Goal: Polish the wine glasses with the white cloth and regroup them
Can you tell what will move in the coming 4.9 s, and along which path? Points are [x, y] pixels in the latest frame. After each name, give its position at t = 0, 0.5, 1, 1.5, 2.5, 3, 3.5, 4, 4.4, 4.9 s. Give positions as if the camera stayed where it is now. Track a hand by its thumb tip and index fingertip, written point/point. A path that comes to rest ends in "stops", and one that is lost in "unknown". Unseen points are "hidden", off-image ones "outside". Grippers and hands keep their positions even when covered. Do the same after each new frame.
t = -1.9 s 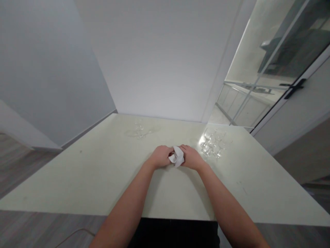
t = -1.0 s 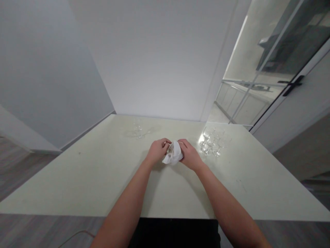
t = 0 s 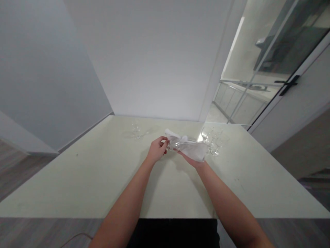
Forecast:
white cloth: [189, 147] [176, 151] [178, 148] [179, 151] [185, 147] [182, 143] [178, 149] [175, 155] [176, 149] [174, 153]
left hand: [169, 141]/[169, 142] [169, 142]/[168, 144] [169, 142]/[169, 139] [171, 143]/[171, 142] [175, 145]/[175, 144] [169, 137]/[172, 140] [178, 144]/[175, 140] [170, 140]/[175, 136] [173, 141]/[170, 135] [172, 141]/[170, 137]
right hand: [191, 141]/[185, 140] [181, 145]/[174, 147] [187, 141]/[176, 142] [187, 144]/[174, 149] [191, 137]/[180, 139] [190, 140]/[179, 137] unknown

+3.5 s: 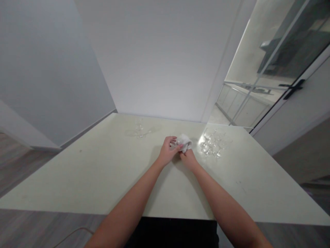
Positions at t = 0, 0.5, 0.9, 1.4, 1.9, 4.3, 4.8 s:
white cloth: [181, 149] [177, 155] [178, 148] [176, 152] [176, 151] [168, 154] [169, 153]
clear wine glass: [176, 144] [176, 143] [172, 143] [173, 144] [172, 145] [214, 155] [216, 160]
left hand: [181, 144]/[177, 140] [174, 140]/[177, 136] [176, 141]/[173, 135] [175, 141]/[172, 137] [178, 143]/[173, 137] [231, 169]/[219, 150] [225, 181]/[218, 171]

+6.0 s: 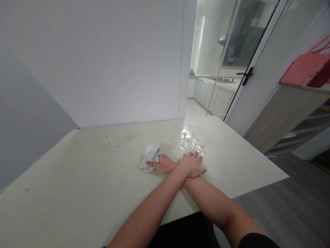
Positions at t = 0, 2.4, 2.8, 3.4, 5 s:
white cloth: [150, 158] [162, 152] [165, 151] [159, 151] [160, 156]
clear wine glass: [109, 141] [111, 141] [156, 151] [156, 157] [156, 161]
left hand: [207, 171]/[203, 158] [122, 135]/[110, 133] [161, 160]/[154, 149] [159, 159]/[160, 156] [157, 153]/[162, 158]
right hand: [146, 165]/[149, 165] [161, 146]/[154, 148] [159, 150]/[158, 146] [161, 144]/[162, 143] [163, 150]/[159, 147]

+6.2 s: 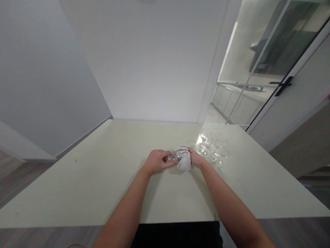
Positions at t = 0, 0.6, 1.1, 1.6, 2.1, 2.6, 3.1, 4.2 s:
white cloth: [184, 159] [184, 160] [185, 163] [185, 163] [183, 155] [181, 145] [177, 153] [177, 166]
clear wine glass: [174, 157] [175, 158] [175, 160] [175, 160] [174, 154] [170, 141] [168, 148] [170, 146]
left hand: [175, 162]/[172, 160] [176, 163]/[172, 159] [176, 166]/[172, 161] [176, 165]/[172, 160] [175, 159]/[169, 158] [168, 143]/[169, 149] [171, 148]/[169, 144] [168, 148]/[172, 141]
right hand: [179, 156]/[180, 154] [180, 158]/[179, 158] [180, 162]/[181, 162] [181, 164]/[180, 163] [178, 153]/[179, 151] [182, 143]/[175, 143] [175, 153]/[174, 153] [172, 158]/[168, 161]

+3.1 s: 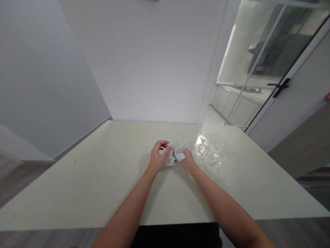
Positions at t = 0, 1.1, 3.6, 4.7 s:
white cloth: [177, 154] [177, 167] [165, 159] [176, 153]
clear wine glass: [168, 149] [170, 148] [206, 164] [211, 159]
left hand: [171, 149]/[169, 146] [168, 149]/[172, 142] [213, 174]/[202, 168] [185, 150]/[183, 146]
right hand: [174, 154]/[173, 154] [171, 159]/[168, 162] [167, 160]/[167, 157] [172, 153]/[170, 154]

